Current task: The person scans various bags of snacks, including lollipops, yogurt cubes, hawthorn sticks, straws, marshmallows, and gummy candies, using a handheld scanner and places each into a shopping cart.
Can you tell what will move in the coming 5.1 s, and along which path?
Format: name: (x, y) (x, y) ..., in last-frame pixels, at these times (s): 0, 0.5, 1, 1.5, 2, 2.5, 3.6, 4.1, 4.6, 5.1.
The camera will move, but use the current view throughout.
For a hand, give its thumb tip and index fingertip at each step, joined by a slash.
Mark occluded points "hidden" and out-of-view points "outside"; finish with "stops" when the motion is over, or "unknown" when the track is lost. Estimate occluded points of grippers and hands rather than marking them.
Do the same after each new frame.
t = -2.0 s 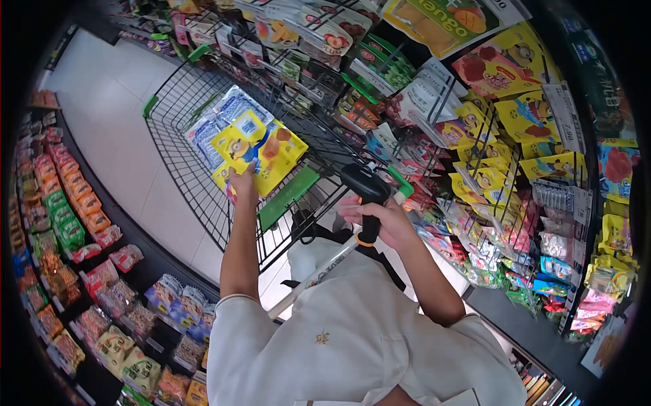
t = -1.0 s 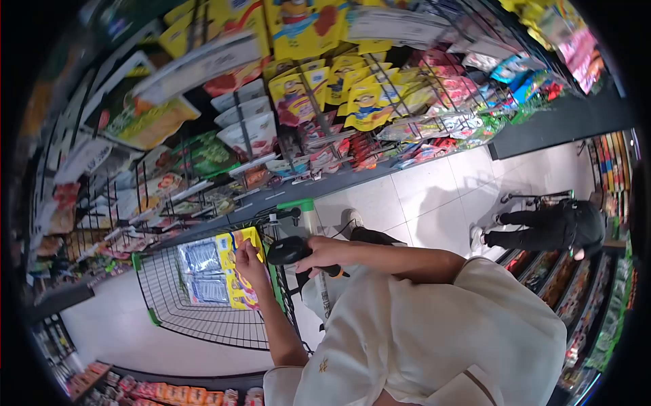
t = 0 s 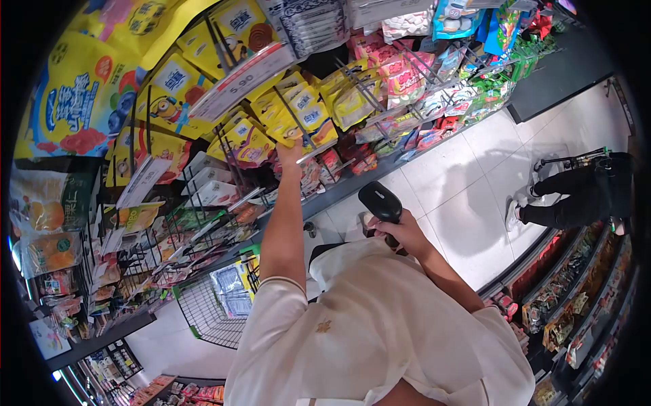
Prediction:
black handheld barcode scanner: (380, 203) (366, 188) (363, 179) (331, 253) (299, 285) (247, 317) (243, 307) (246, 304) (271, 313) (330, 289)
yellow Minion hawthorn snack bag: (303, 122) (307, 130) (330, 191) (303, 231) (252, 285) (261, 277) (283, 299) stops
left hand: (301, 139)/(288, 136) (297, 148)/(300, 147) (300, 197)/(308, 200) (283, 232)/(290, 229) (221, 288)/(226, 285) (221, 311)/(225, 301) (264, 318)/(261, 324) (273, 298)/(277, 298) (265, 298)/(270, 292) (278, 302)/(285, 293)
right hand: (380, 226)/(374, 222) (366, 208)/(362, 203) (366, 199)/(360, 187) (348, 272)/(328, 252) (321, 303)/(309, 295) (266, 335)/(248, 316) (249, 317)/(249, 313) (250, 316)/(253, 309) (287, 324)/(286, 314) (346, 306)/(339, 293)

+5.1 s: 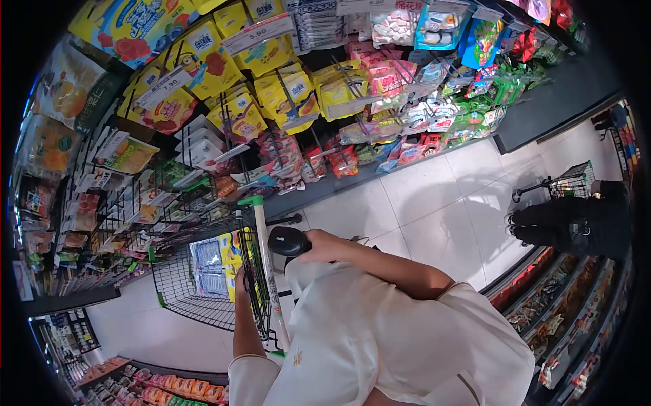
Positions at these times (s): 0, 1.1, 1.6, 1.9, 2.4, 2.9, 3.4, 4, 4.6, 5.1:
black handheld barcode scanner: (289, 242) (350, 157) (418, 139) (431, 134) (426, 134) (405, 141) (411, 192) (323, 222) (246, 237) (267, 239)
yellow bag of colorful candy straws: (343, 96) (343, 96) (340, 97) (342, 100) (349, 124) (360, 158) (313, 200) (277, 222) (255, 243) (259, 264)
left hand: (239, 268)/(248, 263) (309, 172)/(301, 162) (336, 111)/(320, 108) (336, 111)/(329, 114) (342, 123)/(344, 126) (348, 149)/(351, 149) (312, 168)/(321, 164) (243, 222)/(251, 214) (249, 272)/(232, 267) (248, 272)/(245, 274)
right hand: (302, 260)/(297, 250) (359, 176)/(352, 164) (421, 158)/(412, 151) (434, 152)/(425, 145) (431, 151)/(421, 145) (416, 158)/(405, 149) (435, 200)/(410, 189) (342, 246)/(322, 229) (256, 250)/(249, 243) (273, 251)/(272, 249)

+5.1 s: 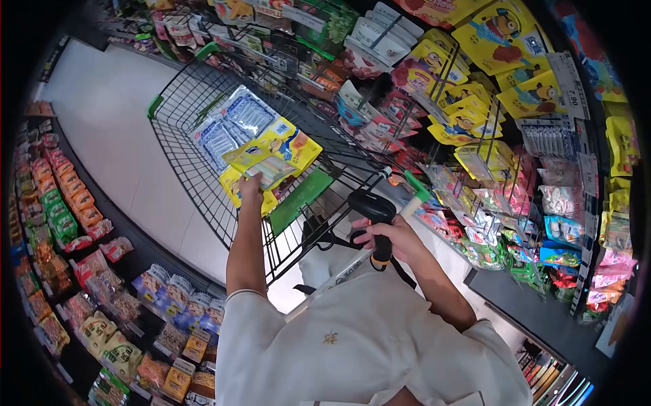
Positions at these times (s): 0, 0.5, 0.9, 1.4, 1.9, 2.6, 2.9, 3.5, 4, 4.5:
black handheld barcode scanner: (373, 210) (375, 206) (374, 210) (375, 211) (393, 225) (468, 249) (482, 258) (488, 268) (490, 260) (484, 256)
yellow bag of colorful candy straws: (260, 164) (238, 130) (246, 142) (251, 150) stops
yellow bag of colorful candy straws: (482, 162) (482, 162) (482, 162) (482, 162) (482, 162) (482, 162) (482, 162) (493, 176) (484, 206) (468, 236)
left hand: (260, 172)/(252, 168) (243, 138)/(241, 135) (264, 157)/(264, 155) (329, 191)/(330, 189) (328, 193)/(331, 196) (370, 202)/(361, 201) (468, 206)/(471, 197) (484, 173)/(481, 175) (486, 196)/(484, 194) (468, 219)/(467, 220)
right hand: (370, 229)/(363, 219) (374, 225)/(366, 215) (374, 231)/(364, 227) (376, 230)/(364, 224) (393, 247)/(387, 243) (464, 266)/(459, 258) (477, 273)/(474, 264) (484, 281)/(481, 277) (482, 274)/(482, 267) (477, 272)/(478, 259)

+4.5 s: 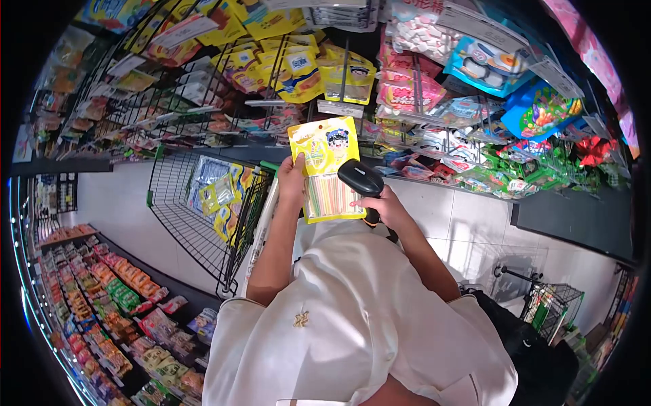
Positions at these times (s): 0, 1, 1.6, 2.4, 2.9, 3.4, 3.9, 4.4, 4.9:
black handheld barcode scanner: (361, 180) (296, 210) (197, 183) (225, 196) (233, 201) (225, 199) (224, 201) (240, 222) (309, 207)
yellow bag of colorful candy straws: (329, 170) (257, 164) (199, 189) (219, 186) (218, 178) (218, 170) stops
left hand: (302, 154)/(308, 156) (225, 165)/(235, 157) (187, 213)/(179, 201) (208, 192)/(207, 193) (219, 194)/(221, 200) (214, 200)/(216, 199) (221, 193)/(229, 194) (244, 200)/(252, 200) (252, 198)/(254, 204)
right hand: (357, 204)/(354, 188) (305, 241)/(292, 207) (200, 202)/(196, 186) (220, 213)/(229, 201) (226, 214)/(236, 205) (218, 211)/(228, 204) (222, 213)/(230, 215) (250, 236)/(251, 226) (325, 227)/(324, 213)

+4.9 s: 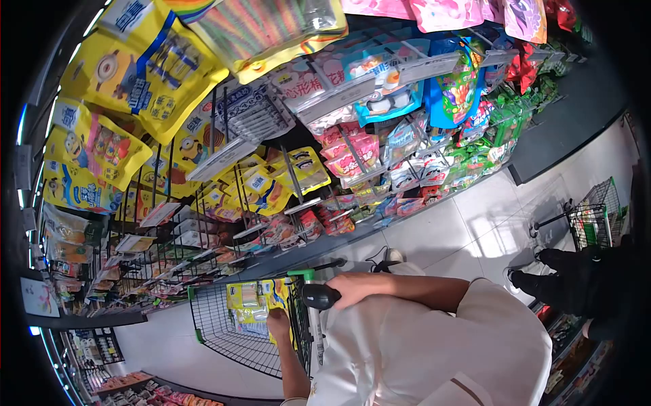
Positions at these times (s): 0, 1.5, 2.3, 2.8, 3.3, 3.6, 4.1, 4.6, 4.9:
black handheld barcode scanner: (319, 296) (406, 186) (379, 238) (309, 314) (277, 314) (286, 306) (295, 304) stops
pink and white marshmallow bag: (317, 91) (325, 162) (298, 224) (245, 334) (246, 331) (259, 322) (261, 304) (268, 301) (267, 297)
left hand: (279, 307)/(283, 310) (313, 159)/(293, 156) (281, 236)/(294, 228) (246, 312)/(252, 310) (237, 330)/(241, 324) (256, 336)/(261, 334) (251, 309)/(254, 310) (285, 288)/(279, 280) (292, 288)/(292, 287)
right hand: (339, 306)/(334, 295) (404, 217)/(392, 183) (383, 275)/(369, 233) (332, 333)/(317, 321) (292, 332)/(279, 318) (299, 324)/(294, 313) stops

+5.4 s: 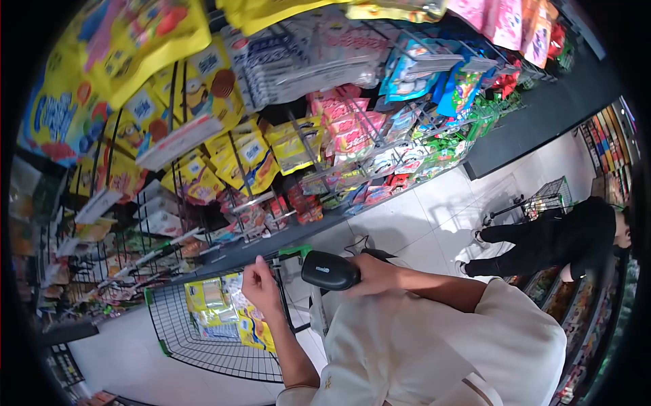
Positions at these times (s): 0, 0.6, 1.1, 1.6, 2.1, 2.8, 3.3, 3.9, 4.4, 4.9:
black handheld barcode scanner: (330, 271) (427, 185) (437, 168) (434, 149) (442, 151) (383, 270) (333, 291) (296, 301) (305, 290) (308, 288)
pink and white marshmallow bag: (353, 49) (345, 56) (355, 54) (369, 77) (414, 114) (302, 245) (268, 330) (246, 330) (250, 308) (251, 309)
left hand: (260, 260)/(267, 272) (354, 78)/(317, 63) (370, 68)/(346, 61) (383, 91)/(358, 82) (428, 134)/(387, 126) (290, 253)/(298, 231) (260, 320)/(256, 288) (237, 336)/(224, 335) (251, 304)/(253, 304) (277, 301)/(266, 296)
right hand: (347, 293)/(334, 274) (428, 213)/(419, 197) (441, 192)/(431, 179) (437, 176)/(427, 153) (447, 181)/(425, 156) (406, 284)/(370, 264) (362, 305)/(343, 301) (319, 319)/(298, 309) (318, 311)/(313, 302) (319, 309)/(313, 297)

